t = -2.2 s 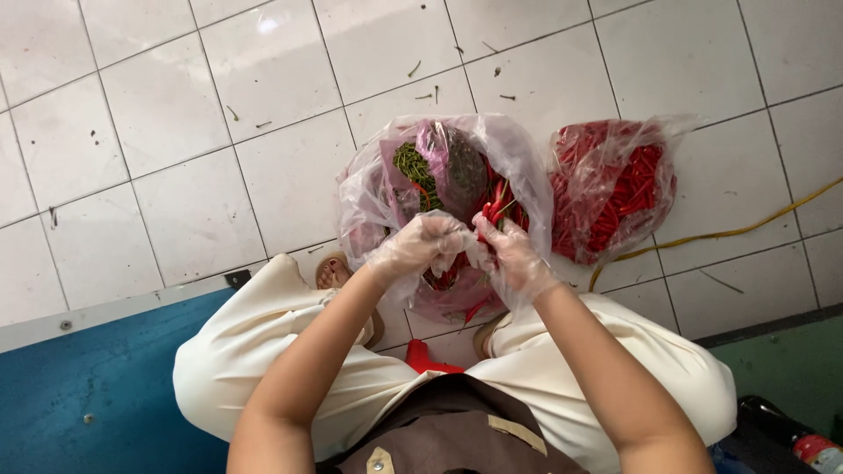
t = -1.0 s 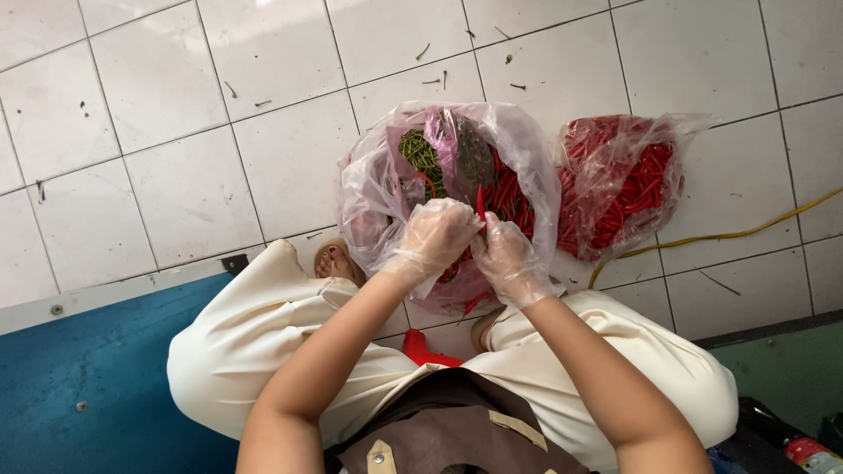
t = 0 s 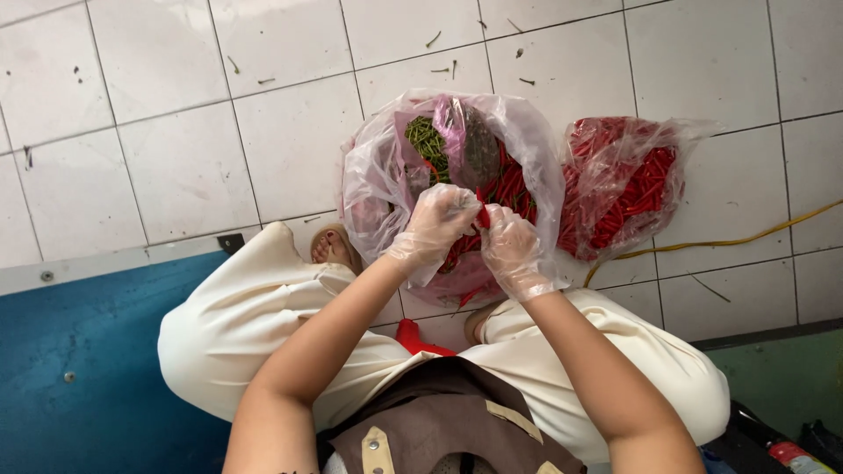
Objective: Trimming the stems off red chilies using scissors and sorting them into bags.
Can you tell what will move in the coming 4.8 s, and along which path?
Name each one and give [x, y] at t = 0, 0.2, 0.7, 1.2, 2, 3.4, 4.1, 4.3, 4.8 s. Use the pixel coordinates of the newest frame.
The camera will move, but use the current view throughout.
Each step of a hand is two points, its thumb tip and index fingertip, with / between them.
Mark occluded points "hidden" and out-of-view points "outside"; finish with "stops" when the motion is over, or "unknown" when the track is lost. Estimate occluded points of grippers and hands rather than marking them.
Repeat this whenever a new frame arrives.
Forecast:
bunch of red chilies: [483, 217] [483, 217] [488, 213] [498, 202] [479, 215] [514, 214] [501, 227] [564, 192] hidden
left hand: [478, 206]/[474, 207] [479, 217]/[473, 221] [484, 226]/[480, 226] [474, 211]/[471, 222] [473, 248]/[475, 243] [506, 229]/[502, 228] [495, 260]/[499, 268] [454, 210]/[465, 198] [424, 180]/[424, 180]
right hand: [483, 229]/[487, 214] [487, 227]/[486, 209] [474, 230]/[481, 219] [490, 206]/[487, 207] [475, 214]/[475, 214] [527, 191]/[516, 199] [504, 203]/[489, 212] [569, 178]/[569, 187] [650, 175]/[675, 163]

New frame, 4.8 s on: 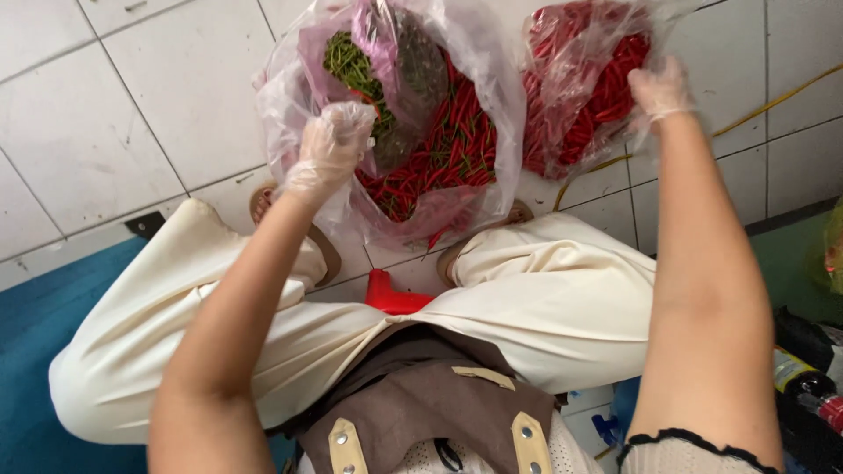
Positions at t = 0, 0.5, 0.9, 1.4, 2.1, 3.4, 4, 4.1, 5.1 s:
bunch of red chilies: hidden hidden hidden hidden [442, 160] [475, 124] [483, 120] [476, 125] [472, 184]
left hand: [367, 122]/[369, 122] [335, 174]/[340, 167] [436, 195]/[438, 194] [394, 213]/[399, 207] [424, 175]/[418, 180] [463, 162]/[456, 173] [468, 168]/[472, 175] [474, 181]/[474, 172] [445, 179]/[442, 185]
right hand: [626, 85]/[654, 66] [450, 240]/[451, 239] [458, 240]/[457, 239] [474, 149]/[470, 148] [469, 171]/[462, 166] [469, 122]/[468, 106] [462, 122]/[462, 108] [466, 124]/[465, 110] [468, 190]/[454, 183]

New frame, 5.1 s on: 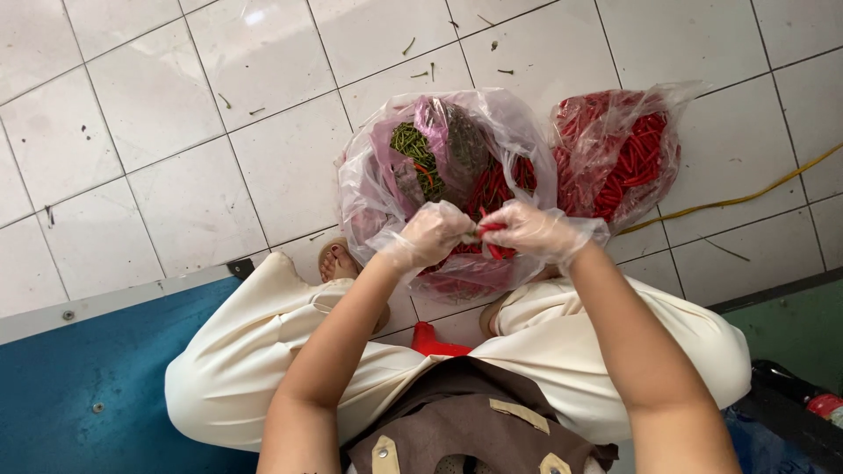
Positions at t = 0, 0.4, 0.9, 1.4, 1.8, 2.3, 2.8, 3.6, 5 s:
bunch of red chilies: [490, 233] [509, 177] [481, 192] [584, 144] hidden hidden hidden hidden hidden
bunch of red chilies: hidden hidden hidden hidden hidden hidden hidden [502, 207] [456, 190]
left hand: [466, 228]/[464, 234] [474, 216]/[477, 204] [484, 223]/[480, 217] [434, 176]/[438, 168] [404, 148]/[400, 138] [463, 268]/[462, 261] [462, 254]/[457, 253] [497, 226]/[498, 212] [466, 198]/[467, 212]
right hand: [487, 238]/[474, 232] [519, 160]/[508, 154] [481, 177]/[473, 175] [587, 134]/[598, 127] [617, 139]/[644, 126] [516, 205]/[529, 194] [496, 226]/[499, 223] [509, 215]/[512, 211] [499, 190]/[505, 168]

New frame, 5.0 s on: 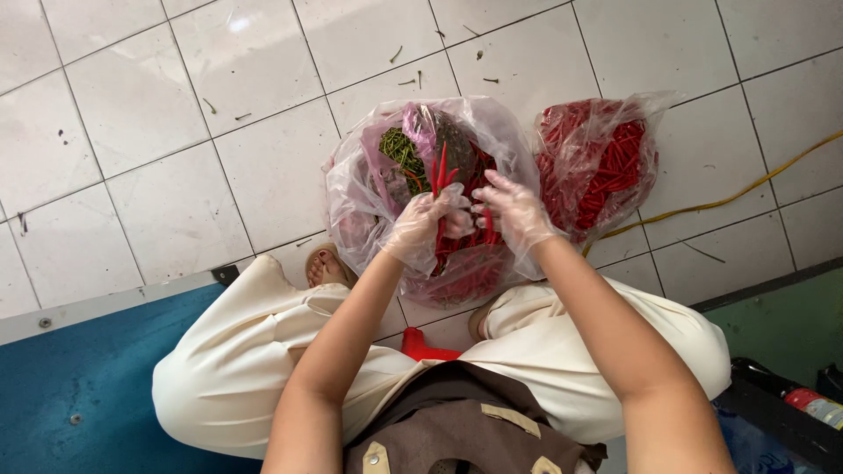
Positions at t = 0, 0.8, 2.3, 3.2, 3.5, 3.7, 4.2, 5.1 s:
bunch of red chilies: [445, 188] [429, 170] [492, 192] [507, 184] [483, 200] [519, 180] [503, 186] [490, 193]
left hand: [456, 195]/[457, 209] [446, 180]/[444, 171] [482, 212]/[482, 208] [497, 230]/[492, 229] [478, 229]/[484, 237] [477, 228]/[483, 231] [498, 239]/[496, 243] [487, 217]/[480, 232]
right hand: [487, 189]/[492, 169] [468, 221]/[463, 211] [486, 173]/[477, 183] [491, 170]/[489, 176] [465, 192]/[469, 198] [511, 164]/[502, 180] [495, 177]/[498, 164] [505, 174]/[489, 183]

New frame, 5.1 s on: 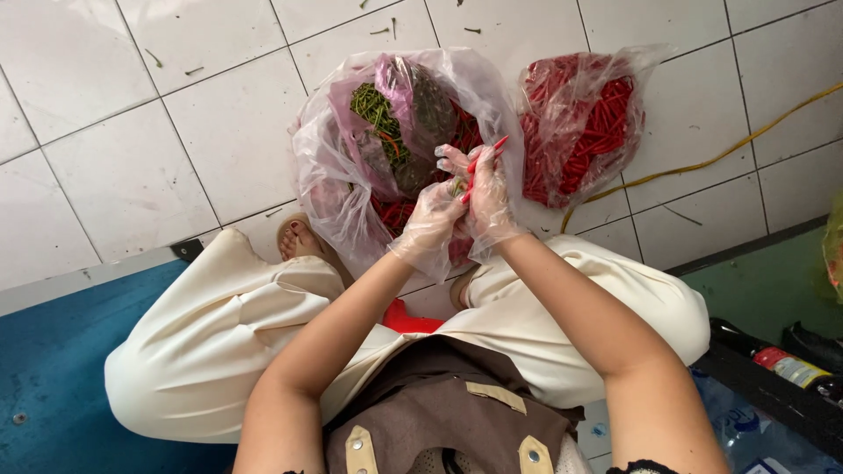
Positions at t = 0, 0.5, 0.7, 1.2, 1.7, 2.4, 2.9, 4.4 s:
bunch of red chilies: [477, 167] [478, 179] [544, 150] hidden hidden hidden hidden hidden
bunch of red chilies: hidden hidden hidden hidden hidden [467, 177] [448, 180] [455, 177]
left hand: [474, 193]/[466, 208] [454, 204]/[460, 205] [416, 166]/[427, 161] [374, 137]/[377, 131] [393, 154]/[397, 146] [468, 184]/[446, 141] [467, 181]/[466, 170] [446, 179]/[453, 164]
right hand: [492, 146]/[475, 156] [486, 151]/[472, 170] [573, 121]/[551, 133] [573, 108]/[574, 101] [458, 202]/[466, 204] [463, 196]/[466, 193] [453, 213]/[442, 200] [453, 183]/[450, 168]

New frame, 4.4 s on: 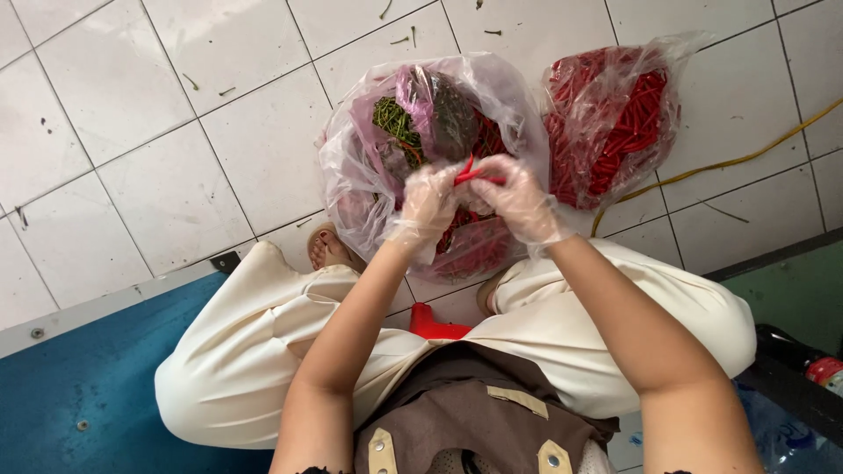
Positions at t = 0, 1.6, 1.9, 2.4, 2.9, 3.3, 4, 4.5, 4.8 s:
bunch of red chilies: [476, 175] [513, 180] [512, 175] [511, 180] [516, 172] [495, 187] hidden hidden hidden
left hand: [466, 178]/[473, 162] [483, 197]/[486, 186] [496, 205]/[495, 197] [471, 210]/[483, 201] [505, 203]/[500, 185] [489, 211]/[485, 212] [397, 124]/[389, 95] [402, 158]/[405, 129] [430, 165]/[429, 145]
right hand: [474, 182]/[471, 167] [524, 140]/[515, 169] [523, 140]/[509, 169] [504, 152]/[510, 173] [536, 138]/[511, 158] [497, 148]/[484, 181] [600, 89]/[600, 75] [484, 173]/[495, 174] [487, 190]/[491, 202]

